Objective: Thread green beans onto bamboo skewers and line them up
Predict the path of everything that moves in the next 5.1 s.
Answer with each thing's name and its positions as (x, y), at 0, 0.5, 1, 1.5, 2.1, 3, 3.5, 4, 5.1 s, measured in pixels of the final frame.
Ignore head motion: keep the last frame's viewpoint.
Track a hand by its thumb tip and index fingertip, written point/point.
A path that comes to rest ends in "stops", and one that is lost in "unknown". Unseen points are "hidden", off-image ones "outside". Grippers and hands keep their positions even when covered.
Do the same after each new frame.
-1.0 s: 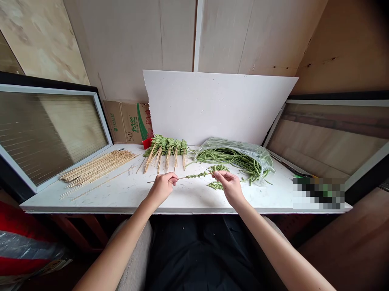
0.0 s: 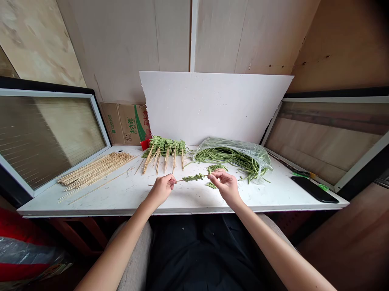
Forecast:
cut green bean piece: (208, 175) (209, 174) (210, 173) (208, 174) (201, 169) hidden hidden hidden hidden
cut green bean piece: hidden hidden hidden hidden (222, 182) (216, 172) (214, 174) stops
right hand: (210, 176)/(210, 177) (210, 177)/(211, 176) (210, 175)/(211, 178) (209, 175)/(209, 179) (218, 180)/(219, 181) (219, 172)/(217, 172) (217, 173)/(215, 172) stops

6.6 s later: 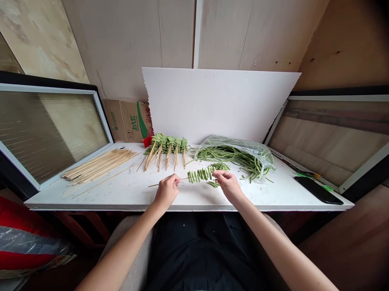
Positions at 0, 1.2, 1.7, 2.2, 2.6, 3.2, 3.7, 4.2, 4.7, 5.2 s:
cut green bean piece: hidden hidden (226, 184) (225, 172) (218, 171) (218, 172) (218, 173) (219, 173) (216, 171) (215, 173)
left hand: (172, 184)/(180, 184) (177, 184)/(183, 185) (176, 178)/(179, 182) (177, 180)/(180, 183) (180, 181)/(182, 184) (180, 181)/(182, 185) (179, 182)/(182, 185) (179, 182)/(182, 185) (177, 183)/(182, 184) (176, 184)/(181, 186)
right hand: (214, 173)/(214, 174) (216, 172)/(216, 173) (227, 184)/(227, 184) (224, 174)/(223, 171) (223, 171)/(220, 170) (220, 173)/(219, 170) (220, 173)/(219, 170) (221, 171)/(218, 170) (220, 170)/(218, 172) (216, 173)/(216, 174)

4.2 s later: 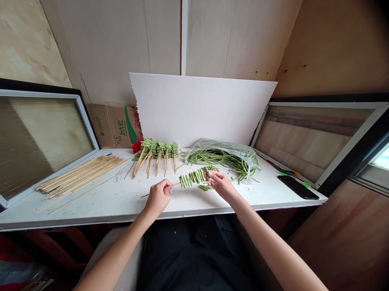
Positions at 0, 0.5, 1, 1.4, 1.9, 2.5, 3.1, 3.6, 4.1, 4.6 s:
bamboo skewer with green bean pieces: (176, 184) (176, 184) (175, 184) (179, 183) (183, 181) (185, 175) (189, 177) (164, 157) (113, 161) (129, 159)
left hand: (169, 187)/(171, 190) (166, 188)/(171, 189) (165, 189)/(171, 191) (170, 186)/(174, 189) (173, 187)/(173, 190) (160, 185)/(165, 186) (163, 187)/(167, 190) (140, 175)/(144, 174) (105, 177)/(105, 178) (120, 172)/(120, 169)

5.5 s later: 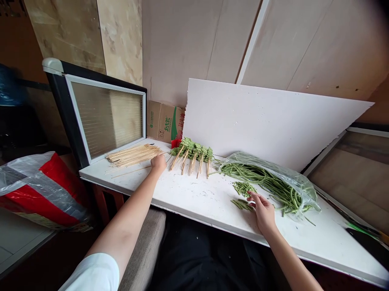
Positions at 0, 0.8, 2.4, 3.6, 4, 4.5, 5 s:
bare bamboo skewer: (136, 171) (136, 171) hidden (208, 185) (211, 184) (211, 186) (216, 189)
cut green bean piece: hidden hidden (247, 206) (255, 199) (255, 191) (252, 193) (247, 192)
right hand: (251, 192)/(247, 193) (262, 189)/(256, 189) (250, 205)/(247, 203) (256, 201)/(251, 199) (258, 190)/(252, 190) (252, 192)/(248, 191) (250, 193)/(249, 189)

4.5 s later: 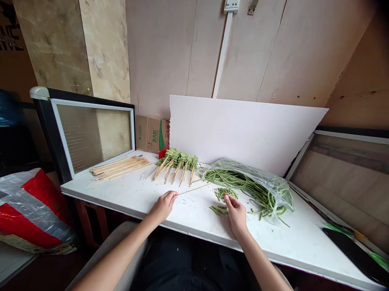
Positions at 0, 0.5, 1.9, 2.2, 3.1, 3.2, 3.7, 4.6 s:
cut green bean piece: (226, 197) (220, 196) (217, 198) (218, 197) (217, 200) stops

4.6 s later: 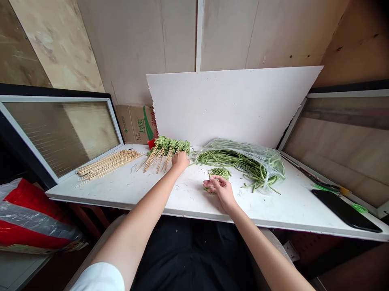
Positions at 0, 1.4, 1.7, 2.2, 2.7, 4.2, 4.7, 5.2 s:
cut green bean piece: (207, 182) (209, 181) (209, 180) (214, 175) (211, 177) (208, 179) stops
left hand: (188, 160)/(184, 159) (185, 161)/(184, 159) (184, 160)/(184, 159) (178, 170)/(175, 178) (174, 193)/(173, 199) stops

